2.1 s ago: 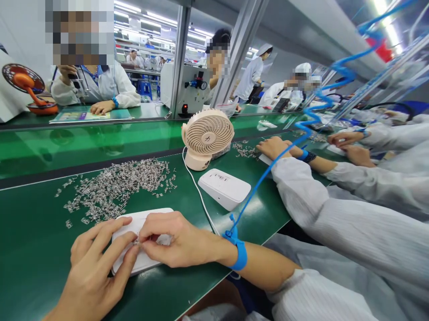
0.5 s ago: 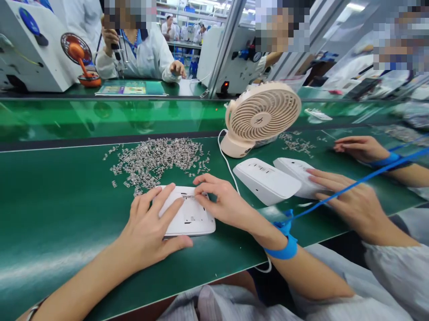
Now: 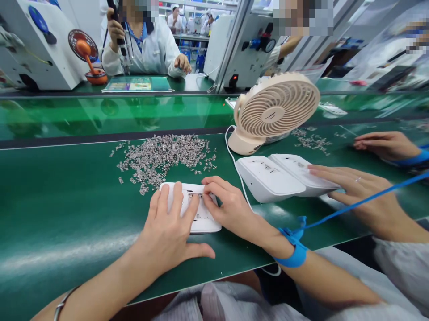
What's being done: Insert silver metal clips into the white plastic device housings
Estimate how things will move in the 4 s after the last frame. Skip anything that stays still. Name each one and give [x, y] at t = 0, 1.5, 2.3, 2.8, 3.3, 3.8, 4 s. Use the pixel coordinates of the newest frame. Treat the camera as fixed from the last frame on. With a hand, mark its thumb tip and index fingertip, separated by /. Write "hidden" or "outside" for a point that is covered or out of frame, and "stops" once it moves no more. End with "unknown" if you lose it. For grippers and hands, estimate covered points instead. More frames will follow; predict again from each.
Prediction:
white plastic device housing: [191, 207] [188, 209] [157, 250] [105, 234] [1, 238] [4, 236] [4, 236]
white plastic device housing: [268, 177] [268, 177] [268, 177] [260, 176] [232, 202] [199, 228] [199, 228]
left hand: [211, 251]/[195, 195] [192, 239]/[186, 188] [171, 304]/[182, 213] [129, 230]/[144, 201] [84, 183]/[76, 175] [150, 168]/[150, 170] [161, 171]/[156, 173]
right hand: [207, 192]/[204, 198] [206, 196]/[202, 193] [241, 181]/[260, 167] [246, 183]/[258, 170] [236, 221]/[233, 198] [210, 172]/[205, 172] [205, 170]/[198, 169]

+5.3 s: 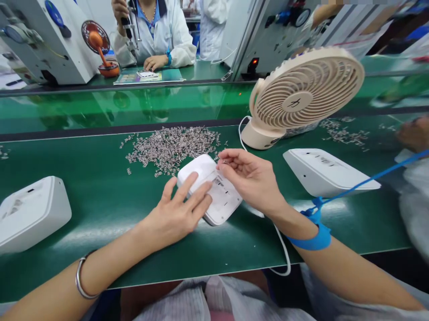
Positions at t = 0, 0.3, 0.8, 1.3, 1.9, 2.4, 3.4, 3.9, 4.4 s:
white plastic device housing: [210, 189] [194, 204] [194, 203] [194, 203] [194, 204] [194, 204] [158, 200] [83, 203] [42, 201]
white plastic device housing: [328, 172] [328, 172] [328, 172] [328, 172] [328, 172] [328, 172] [328, 172] [328, 172] [303, 174]
small silver metal clip: [218, 164] [209, 173] [207, 189] [207, 190] [211, 191] [208, 192] hidden hidden hidden
left hand: [200, 210]/[208, 199] [210, 233]/[205, 215] [215, 232]/[203, 197] [215, 234]/[201, 197] [213, 234]/[206, 195] [213, 233]/[205, 194] [186, 224]/[158, 198] [109, 187]/[76, 203] [117, 172]/[102, 167]
right hand: [219, 166]/[218, 160] [214, 174]/[208, 172] [213, 184]/[209, 192] [213, 187]/[212, 197] [220, 192]/[211, 195] [221, 201]/[208, 196] [233, 176]/[230, 171] [276, 165]/[303, 152] [275, 178]/[299, 161]

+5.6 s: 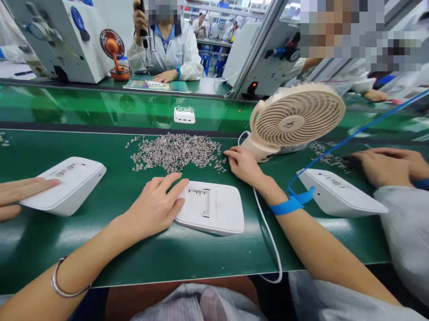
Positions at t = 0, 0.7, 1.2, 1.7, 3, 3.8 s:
white plastic device housing: [207, 207] [187, 195] [176, 184] [191, 196] stops
small silver metal clip: hidden [224, 162] [221, 172] [201, 187] [198, 188] [202, 187]
left hand: [181, 199]/[187, 183] [203, 248]/[189, 201] [190, 208]/[173, 179] [197, 228]/[185, 195] [202, 233]/[194, 189] [199, 227]/[188, 188]
right hand: [229, 155]/[221, 154] [226, 163]/[224, 162] [221, 175]/[223, 177] [205, 187]/[202, 193] [209, 189]/[198, 190] [208, 189]/[199, 187]

